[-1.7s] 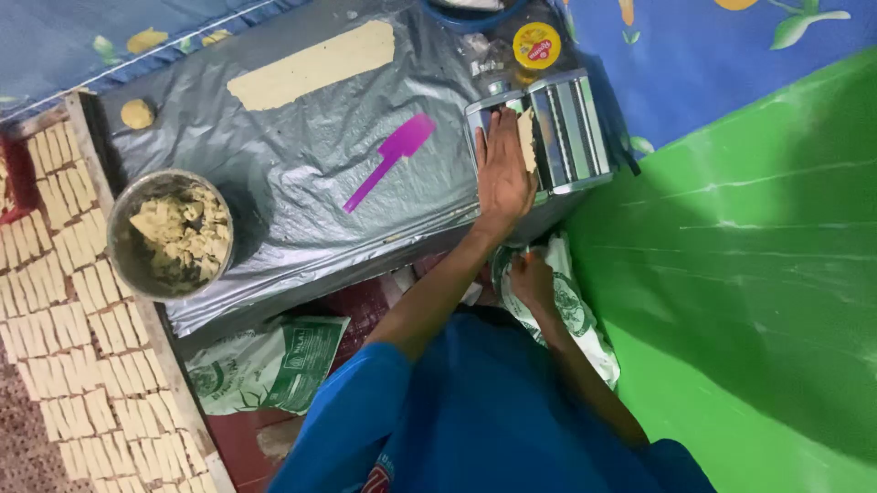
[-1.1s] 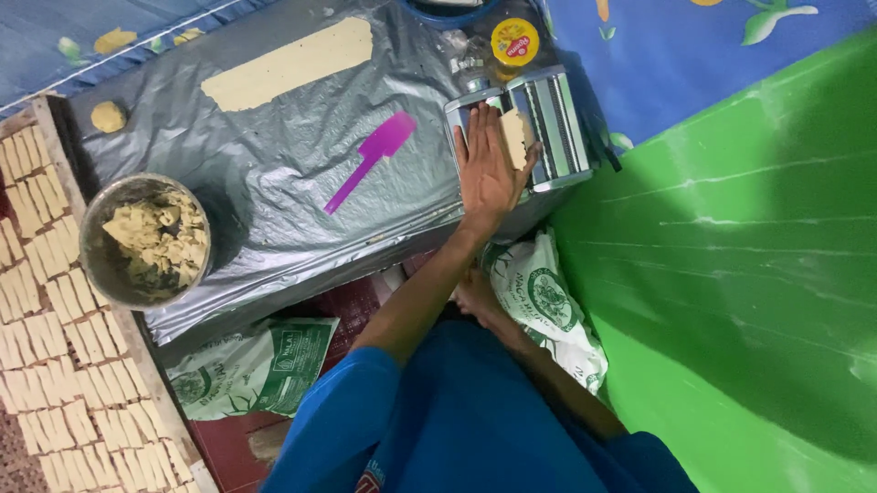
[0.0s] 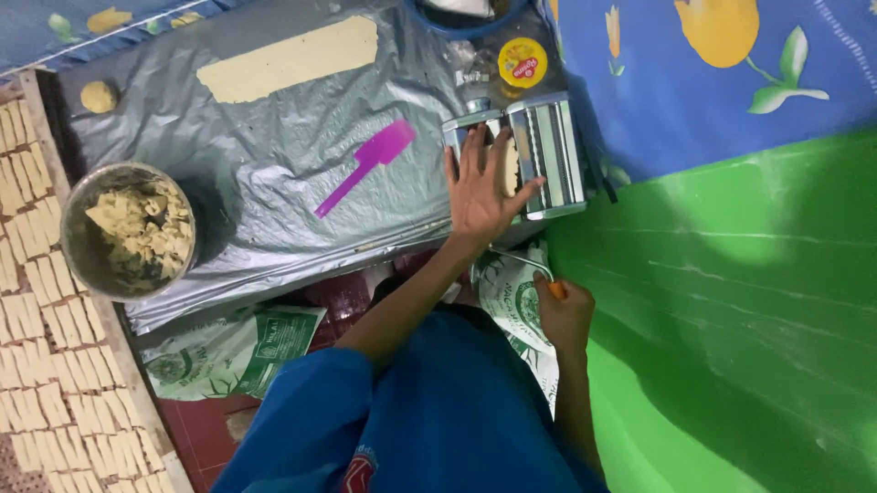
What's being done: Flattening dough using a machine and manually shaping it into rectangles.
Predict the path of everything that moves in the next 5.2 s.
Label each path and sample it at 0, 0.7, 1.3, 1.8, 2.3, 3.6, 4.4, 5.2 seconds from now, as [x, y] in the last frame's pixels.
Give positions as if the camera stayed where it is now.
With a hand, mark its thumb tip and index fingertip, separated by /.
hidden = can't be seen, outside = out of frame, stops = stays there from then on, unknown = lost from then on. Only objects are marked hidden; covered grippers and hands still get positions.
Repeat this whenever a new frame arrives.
pale dough piece: [508, 164] [521, 172] [521, 172] [521, 172] [522, 172] [503, 180] [497, 174] [456, 180]
pasta machine crank with orange grip: [548, 279] [565, 264] [551, 264] [538, 267] [509, 268] [558, 274] [474, 268] [574, 254]
left hand: [540, 181]/[503, 128] [487, 157]/[505, 159] [488, 161]/[503, 162] [485, 161]/[497, 160] [488, 158]/[500, 161] [482, 161]/[481, 160] [467, 156]/[456, 163] [453, 175]/[448, 172]
right hand: [538, 275]/[552, 302] [559, 263]/[562, 283] [543, 264]/[547, 283] [530, 265]/[536, 287] [496, 268]/[498, 290] [559, 279]/[565, 298] [456, 283]/[465, 307] [578, 259]/[581, 278]

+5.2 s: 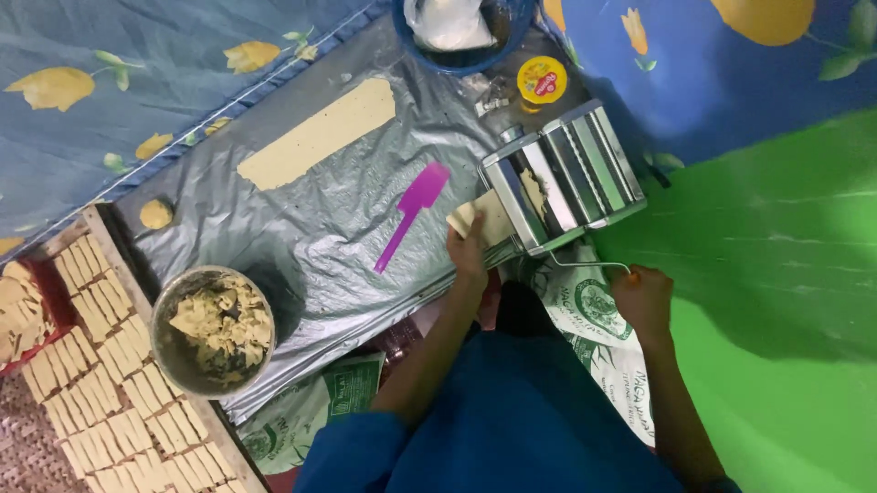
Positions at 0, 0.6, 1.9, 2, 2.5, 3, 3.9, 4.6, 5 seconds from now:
pale dough piece: [482, 218] [480, 226] [478, 237] [472, 238] [437, 262] [375, 287] [329, 277] [336, 249] [343, 253]
pasta machine crank with orange grip: [617, 267] [548, 276] [576, 261] [570, 264] [580, 284] stops
left hand: [478, 214]/[473, 211] [464, 227]/[467, 220] [446, 250]/[454, 248] [439, 253]/[446, 249] [426, 255]/[441, 245] [343, 297]/[353, 279] [294, 313]/[313, 308] [238, 312]/[245, 304] [300, 275]/[336, 255]
right hand: [622, 271]/[630, 289] [543, 301]/[548, 307] [564, 288]/[569, 289] [552, 276]/[560, 294] [513, 265]/[484, 293] [401, 245]/[379, 269] [339, 232]/[318, 241] [361, 215]/[331, 217] [384, 206]/[329, 210]

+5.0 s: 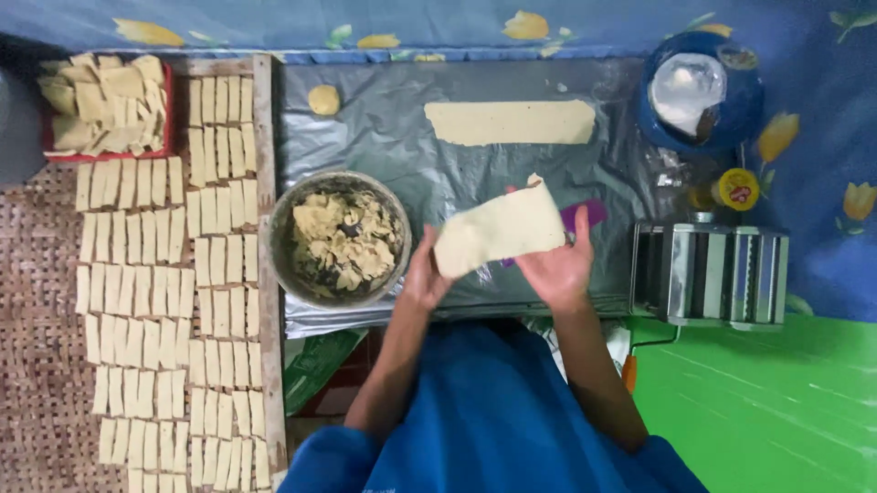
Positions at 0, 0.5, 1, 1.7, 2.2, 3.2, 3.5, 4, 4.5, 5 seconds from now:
pale dough piece: [500, 227] [517, 192] [527, 186] [498, 185] [507, 188] [527, 189] [511, 186] [502, 190] [523, 186] [531, 182]
left hand: [428, 225]/[462, 222] [467, 189]/[468, 191] [470, 186]/[469, 184] [458, 186]/[455, 187] [457, 190]/[456, 188] [466, 193]/[457, 193] [466, 190]/[457, 193] [467, 193]/[456, 195] [464, 179]/[458, 181] [511, 182]/[509, 179]
right hand: [588, 208]/[530, 185] [584, 184]/[568, 173] [591, 174]/[574, 164] [518, 176]/[520, 155] [485, 193]/[483, 166] [589, 171]/[576, 181] [546, 176]/[552, 155] [512, 191]/[516, 169] [576, 170]/[571, 171] [553, 183]/[565, 162]

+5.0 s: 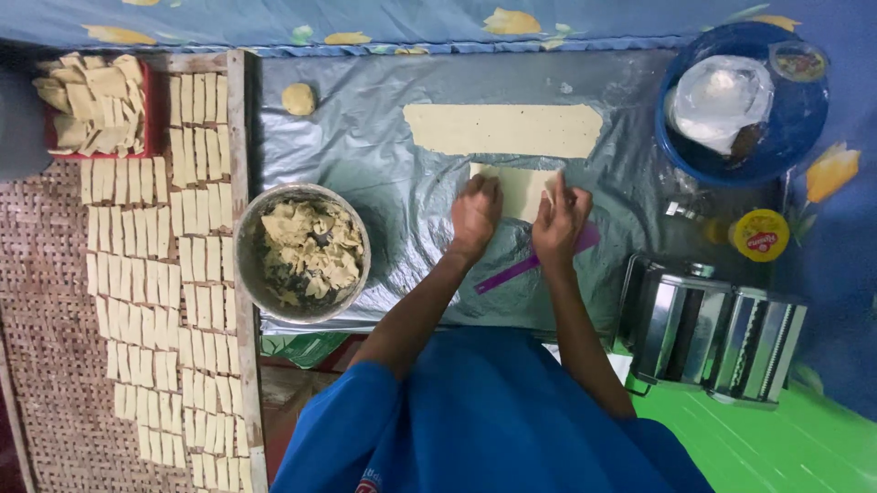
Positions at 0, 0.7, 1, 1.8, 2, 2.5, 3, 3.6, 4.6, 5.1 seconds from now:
left hand: [497, 189]/[497, 185] [490, 190]/[484, 181] [490, 198]/[468, 169] [484, 190]/[467, 174] [485, 189]/[470, 175] [518, 198]/[517, 176] [490, 213]/[490, 197] [490, 194]/[478, 186] [505, 203]/[500, 185] [498, 207]/[502, 192]
right hand: [544, 196]/[560, 173] [514, 201]/[516, 188] [511, 209]/[512, 194] [543, 184]/[548, 193] [538, 187]/[549, 188] [535, 194]/[545, 188] [533, 192]/[543, 189] [519, 197]/[530, 185] [520, 195]/[527, 183] [512, 199]/[513, 175]

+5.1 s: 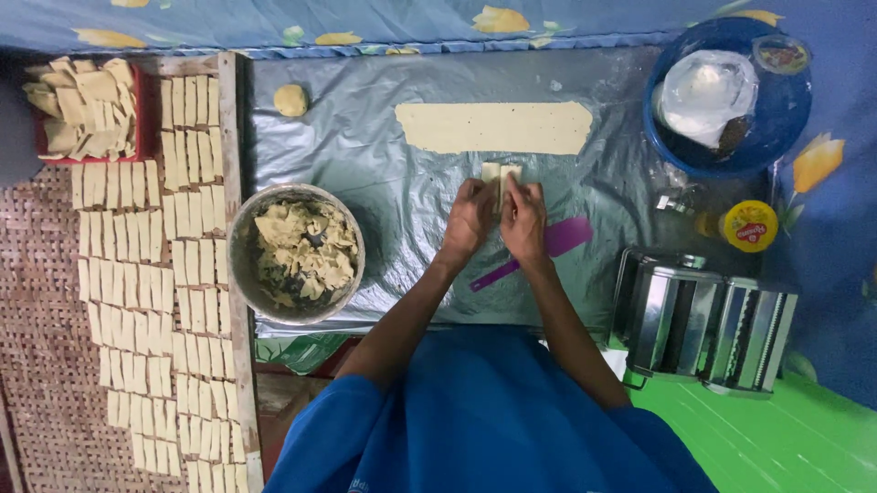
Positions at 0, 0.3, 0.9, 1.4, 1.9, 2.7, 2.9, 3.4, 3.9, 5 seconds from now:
pale dough piece: [502, 181] [500, 176] [505, 178] [532, 243] [571, 336] [618, 371] [643, 374] [647, 384] [642, 371] [640, 344]
left hand: [494, 204]/[498, 189] [499, 201]/[507, 185] [496, 174]/[489, 171] [527, 251]/[529, 226] [543, 346]/[566, 345] [616, 358]/[614, 356] [634, 345]/[622, 358] [643, 355]/[624, 356] [636, 324]/[620, 345] [640, 303]/[633, 321]
right hand: [508, 197]/[509, 173] [504, 196]/[507, 165] [515, 172]/[518, 173] [551, 232]/[551, 231] [580, 344]/[573, 322] [653, 371]/[631, 351] [701, 358]/[667, 353] [682, 362]/[667, 356] [679, 355]/[676, 357] [672, 331]/[672, 335]

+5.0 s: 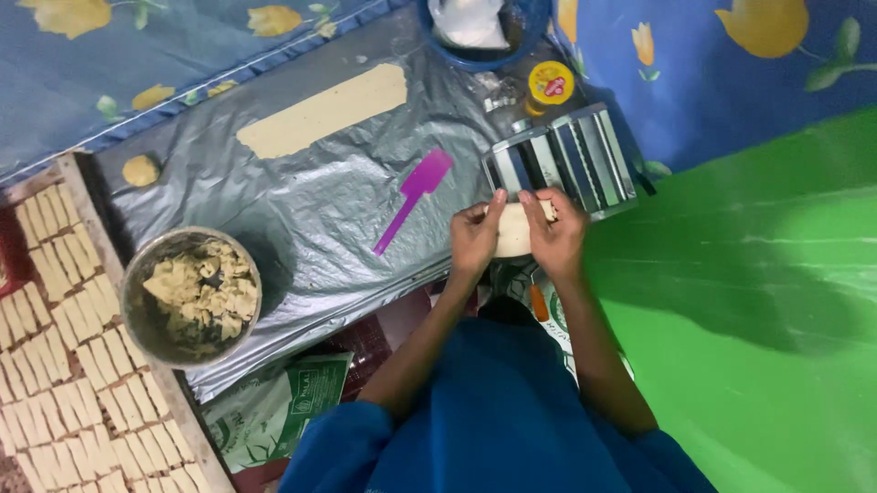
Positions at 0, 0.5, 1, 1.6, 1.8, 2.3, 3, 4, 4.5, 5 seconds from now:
pale dough piece: [517, 227] [540, 217] [552, 174] [554, 152] [566, 150] [569, 171] [567, 182] [572, 179] [567, 184] hidden
pasta machine crank with orange grip: [537, 299] [537, 299] [537, 299] [537, 299] [537, 299] [518, 276] [509, 301] [569, 271] [524, 277] [500, 292]
left hand: [500, 195]/[508, 216] [540, 198]/[543, 202] [495, 166]/[500, 178] [557, 198]/[545, 120] [575, 189]/[553, 113] [569, 195]/[557, 131] [571, 203]/[554, 142] [574, 201]/[563, 138] [588, 202]/[561, 137] [596, 198]/[571, 138]
right hand: [524, 196]/[530, 202] [549, 195]/[546, 190] [555, 149]/[572, 162] [549, 150]/[558, 149] [559, 157]/[570, 139] [515, 286]/[524, 274] [486, 315]/[493, 330] [571, 279]/[575, 282] [520, 287]/[525, 291] [475, 308]/[479, 311]

